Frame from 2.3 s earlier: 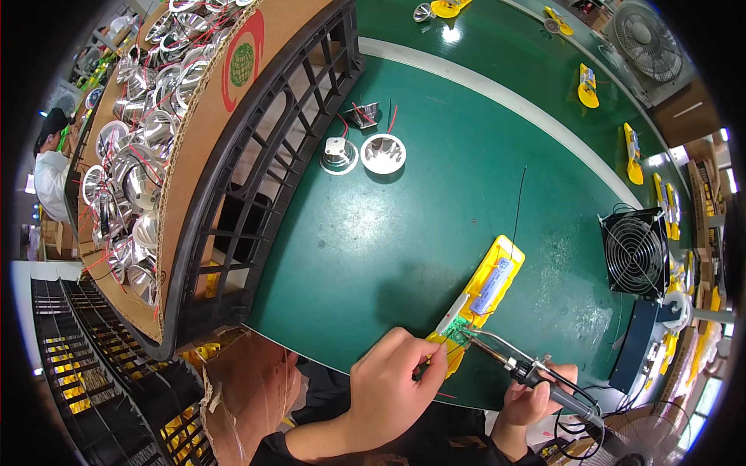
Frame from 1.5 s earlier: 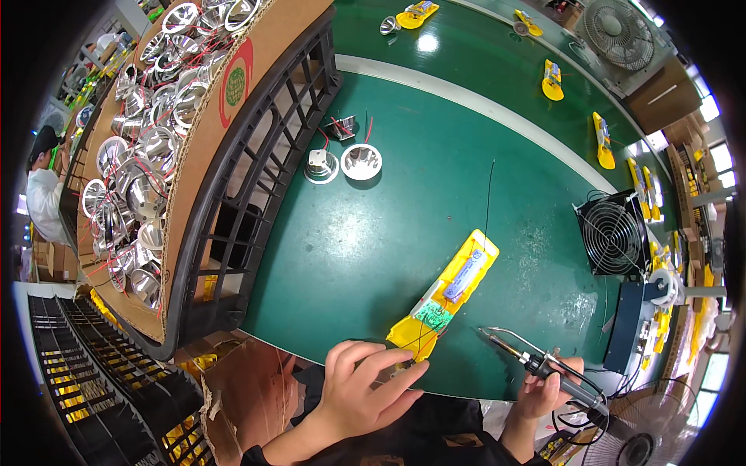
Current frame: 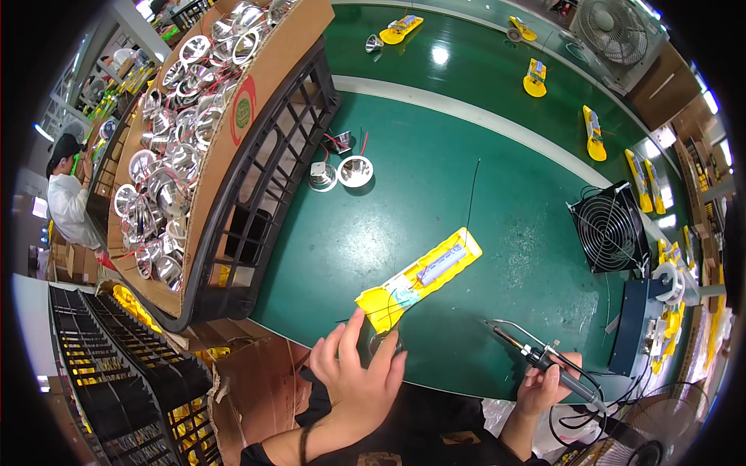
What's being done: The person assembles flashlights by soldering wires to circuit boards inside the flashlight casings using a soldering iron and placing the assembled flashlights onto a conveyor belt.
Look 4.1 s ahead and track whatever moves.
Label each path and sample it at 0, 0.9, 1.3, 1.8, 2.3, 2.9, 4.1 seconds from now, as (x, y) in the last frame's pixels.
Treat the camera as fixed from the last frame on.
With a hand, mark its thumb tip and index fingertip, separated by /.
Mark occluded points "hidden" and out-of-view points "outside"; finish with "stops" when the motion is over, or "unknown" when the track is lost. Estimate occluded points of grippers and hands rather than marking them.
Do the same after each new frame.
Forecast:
soldering iron: (550, 367) (557, 357) (557, 349) (518, 339) (495, 333) (495, 335) (553, 370)
silver reflector with wires: (384, 346) hidden hidden (364, 336) hidden hidden (378, 353)
left hand: (396, 357)/(390, 341) (404, 346)/(392, 343) (389, 324)/(385, 322) (387, 318)/(382, 314) (388, 319)/(384, 319) (384, 319)/(379, 320) (400, 317)/(393, 279)
right hand: (558, 365)/(556, 356) (558, 353)/(561, 345) (557, 347)/(562, 341) (519, 345)/(529, 327) (489, 338)/(502, 324) (490, 340)/(502, 327) (558, 378)/(561, 363)

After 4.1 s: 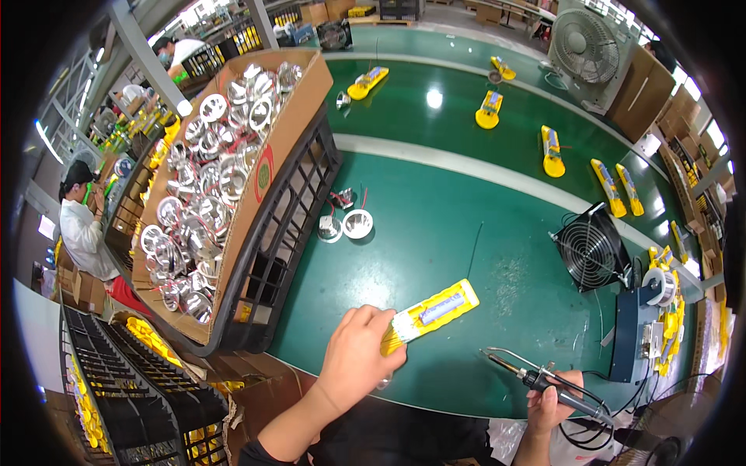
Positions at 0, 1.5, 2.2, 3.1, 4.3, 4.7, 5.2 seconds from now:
soldering iron: (545, 383) (547, 386) (553, 402) (545, 395) (506, 385) stops
yellow flashlight casing with battery: (427, 316) (425, 91) stops
yellow flashlight casing with battery: (490, 110) (470, 274) (448, 321) stops
silver reflector with wires: (384, 380) (422, 114) stops
silver reflector with wires: (358, 224) (358, 224) hidden (380, 376) (394, 370) stops
left hand: (402, 347)/(394, 315) (432, 299)/(426, 300) (366, 203)/(365, 202) (406, 357)/(403, 360) (419, 361)/(413, 361) stops
right hand: (550, 389)/(554, 377) (560, 396)/(556, 390) (559, 408)/(559, 401) (552, 398)/(554, 385) (495, 387)/(509, 378) stops

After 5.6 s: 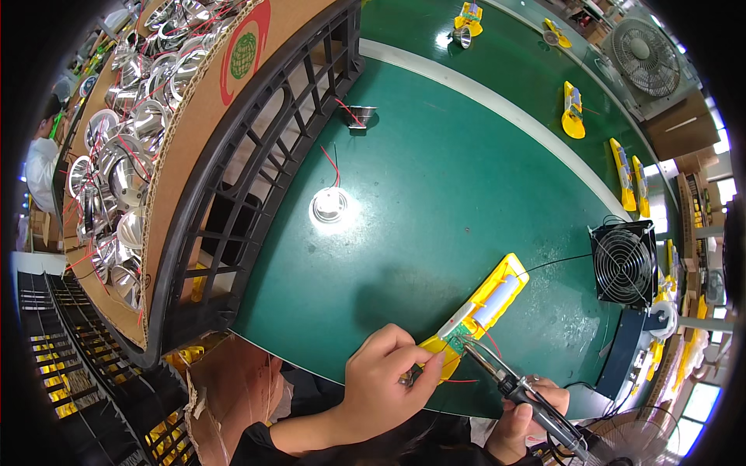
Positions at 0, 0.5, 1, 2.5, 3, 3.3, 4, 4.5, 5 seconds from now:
soldering iron: (528, 400) (533, 404) (537, 411) (521, 417) (517, 414) (518, 414) (522, 425) (532, 438) (537, 440)
left hand: (431, 358)/(425, 358) (434, 357)/(426, 359) (432, 361)/(424, 360) (437, 364)/(433, 363) (434, 363)/(432, 363) (435, 363)/(433, 363) (432, 359)/(431, 359) (433, 351)/(426, 351) (449, 367)/(432, 342)
right hand: (523, 406)/(523, 392) (530, 418)/(542, 399) (534, 424)/(545, 403) (501, 432)/(528, 410) (503, 424)/(526, 404) (505, 424)/(530, 404) (517, 438)/(535, 420) (531, 450)/(540, 429) (535, 448)/(535, 430)

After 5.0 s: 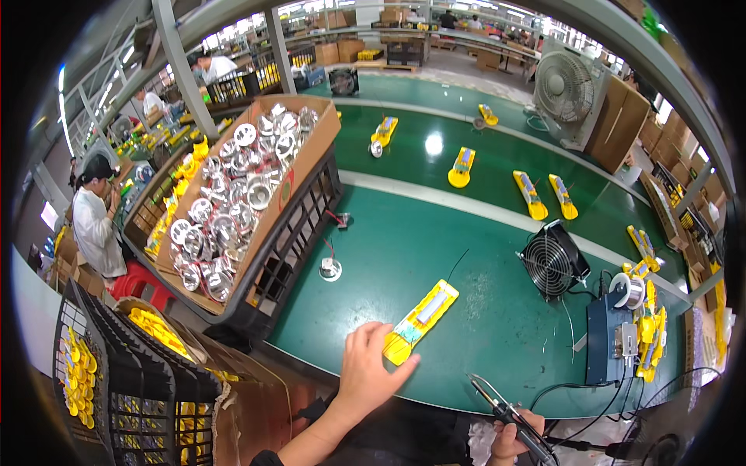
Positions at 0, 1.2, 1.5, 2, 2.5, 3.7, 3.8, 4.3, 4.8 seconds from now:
soldering iron: (515, 423) hidden hidden (535, 361) (540, 374) (507, 394) (502, 391) (460, 359) (455, 357)
yellow flashlight casing with battery: (421, 320) (441, 139) (414, 139) stops
yellow flashlight casing with battery: (462, 167) (462, 167) (456, 168) (406, 313) stops
silver reflector with wires: (330, 269) (330, 269) (330, 269) (330, 269) hidden (358, 357) (360, 359) (362, 363) (362, 364)
left hand: (406, 353)/(390, 333) (446, 161)/(436, 159) (444, 179)/(442, 182) (389, 331)/(382, 334) (345, 256)/(325, 250) (377, 347)/(370, 347) (380, 349)/(371, 348) stops
right hand: (511, 426)/(514, 418) (526, 382)/(529, 379) (532, 377)/(534, 374) (548, 373)/(543, 373) (547, 372)/(543, 371) (509, 390)/(517, 386) (500, 390)/(511, 385) (446, 367)/(461, 353) (440, 363)/(455, 352)

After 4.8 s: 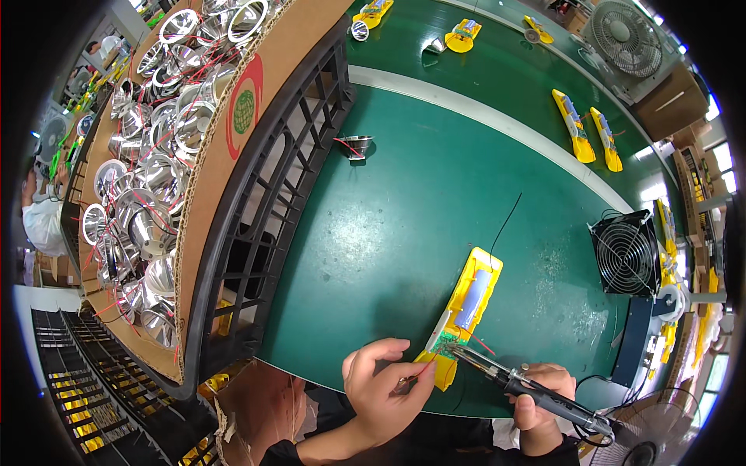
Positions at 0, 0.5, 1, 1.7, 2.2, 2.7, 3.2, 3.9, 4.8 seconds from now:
soldering iron: (530, 390) (532, 392) (535, 391) (532, 391) (536, 391) (537, 393) (534, 414) (530, 396) (531, 399)
right hand: (512, 398)/(528, 380) (512, 402)/(530, 381) (516, 402)/(534, 380) (512, 401)/(530, 380) (520, 404)/(539, 380) (527, 407)/(540, 384) (520, 428)/(541, 403) (521, 403)/(522, 391) (522, 405)/(520, 396)

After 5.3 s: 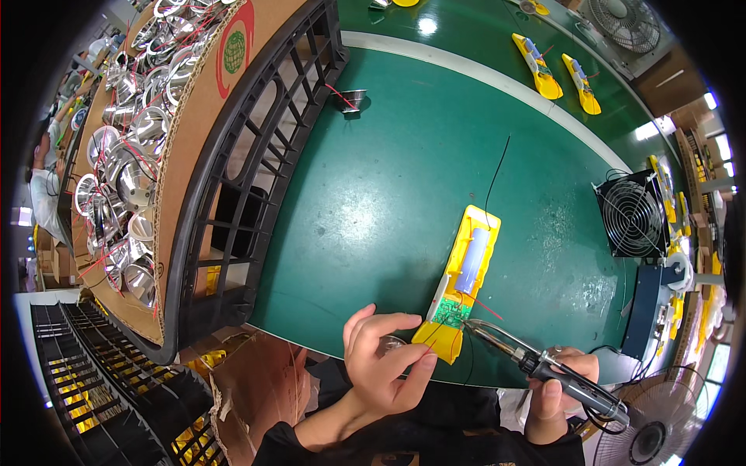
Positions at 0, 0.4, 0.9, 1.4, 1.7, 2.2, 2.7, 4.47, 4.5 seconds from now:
soldering iron: (551, 370) (554, 371) (546, 364) (550, 361) (584, 350) (576, 336) (555, 341) stops
silver reflector with wires: (390, 347) (391, 346) (398, 358) (405, 357) stops
left hand: (425, 349)/(422, 348) (432, 343)/(428, 335) (429, 336)/(425, 330) (423, 337)/(420, 336) (422, 339)/(413, 345) (429, 335)/(430, 331) (430, 339)/(424, 341) stops
right hand: (548, 380)/(541, 371) (552, 376)/(541, 374) (539, 378)/(555, 352) (542, 371)/(548, 351) (579, 360)/(589, 336) (576, 342)/(581, 320) (549, 351)/(557, 329) (550, 352)/(561, 328) (554, 352)/(563, 327)

